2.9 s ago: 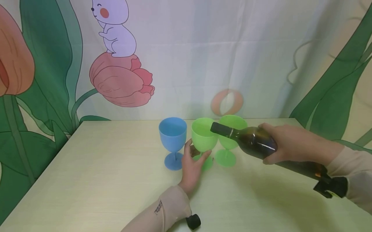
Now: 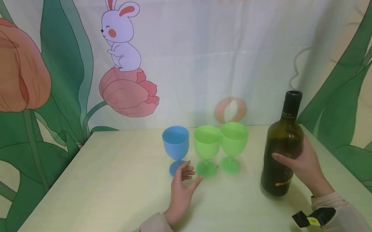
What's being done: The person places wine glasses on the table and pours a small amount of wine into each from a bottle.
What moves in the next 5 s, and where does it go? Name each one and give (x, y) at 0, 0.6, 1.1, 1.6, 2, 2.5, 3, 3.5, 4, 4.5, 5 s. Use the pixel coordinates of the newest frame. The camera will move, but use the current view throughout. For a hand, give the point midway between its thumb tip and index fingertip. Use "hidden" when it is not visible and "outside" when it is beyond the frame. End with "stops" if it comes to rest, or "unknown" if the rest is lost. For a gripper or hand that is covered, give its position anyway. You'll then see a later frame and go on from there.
dark green wine bottle: (282, 150) (280, 153) (282, 154) (287, 156) (287, 156) (287, 155) (287, 155) (287, 155) (287, 155) (282, 157) (274, 153)
blue plastic wine glass: (177, 151) (177, 151) (177, 151) (176, 150) (177, 151) (177, 151) (178, 153) (181, 158) (184, 162) (188, 166) (188, 166)
left hand: (196, 164) (177, 159) (172, 153) (173, 147) (175, 147) (176, 148) (177, 149) (179, 154) (182, 157) (185, 160) (186, 160)
right hand: (273, 138) (272, 141) (273, 145) (278, 150) (276, 150) (277, 150) (277, 150) (276, 150) (276, 151) (271, 149) (262, 143)

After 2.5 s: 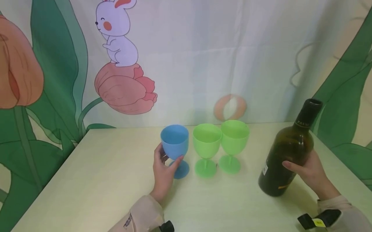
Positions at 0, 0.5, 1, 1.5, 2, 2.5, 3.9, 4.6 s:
dark green wine bottle: (288, 153) (289, 153) (288, 153) (288, 154) (283, 155) (276, 151) (254, 159) (256, 159)
blue plastic wine glass: (176, 150) (177, 151) (180, 157) (183, 160) (187, 164) stops
left hand: (175, 146) (175, 148) (177, 152) (181, 156) (184, 159) stops
right hand: (278, 148) (278, 148) (277, 148) (277, 149) (272, 147) (263, 141) (242, 154) (244, 156)

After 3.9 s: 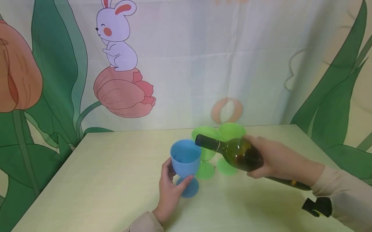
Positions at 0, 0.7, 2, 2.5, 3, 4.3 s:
dark green wine bottle: (251, 160) (253, 160) (255, 153) stops

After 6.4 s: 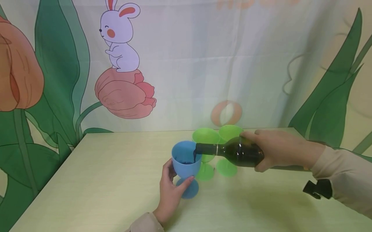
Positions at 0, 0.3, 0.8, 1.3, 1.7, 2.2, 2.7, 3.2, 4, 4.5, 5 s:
dark green wine bottle: (255, 152) (254, 153) (254, 155) (254, 156) (254, 158) (255, 159) (256, 159) (257, 161) (260, 164) (262, 167) (271, 167)
right hand: (246, 154) (244, 155) (244, 156) (242, 156) (242, 157) (243, 158) (244, 159) (243, 159) (246, 162) (245, 162) (252, 156)

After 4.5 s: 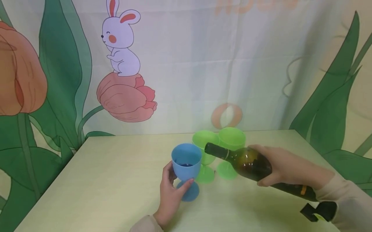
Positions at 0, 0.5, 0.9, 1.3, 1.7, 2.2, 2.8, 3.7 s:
dark green wine bottle: (262, 168) (271, 168) (277, 164) (280, 158) (286, 151) (288, 150) (291, 148) (295, 143)
blue plastic wine glass: (187, 171) (187, 171) (187, 170) (186, 170) (185, 169) (182, 166) (180, 162) (178, 161)
left hand: (185, 164) (184, 164) (184, 164) (185, 164) (183, 163) (181, 160) (178, 157) (177, 156)
right hand: (245, 164) (252, 157) (261, 152) (270, 147) (277, 141) (280, 139) (281, 138) (285, 136)

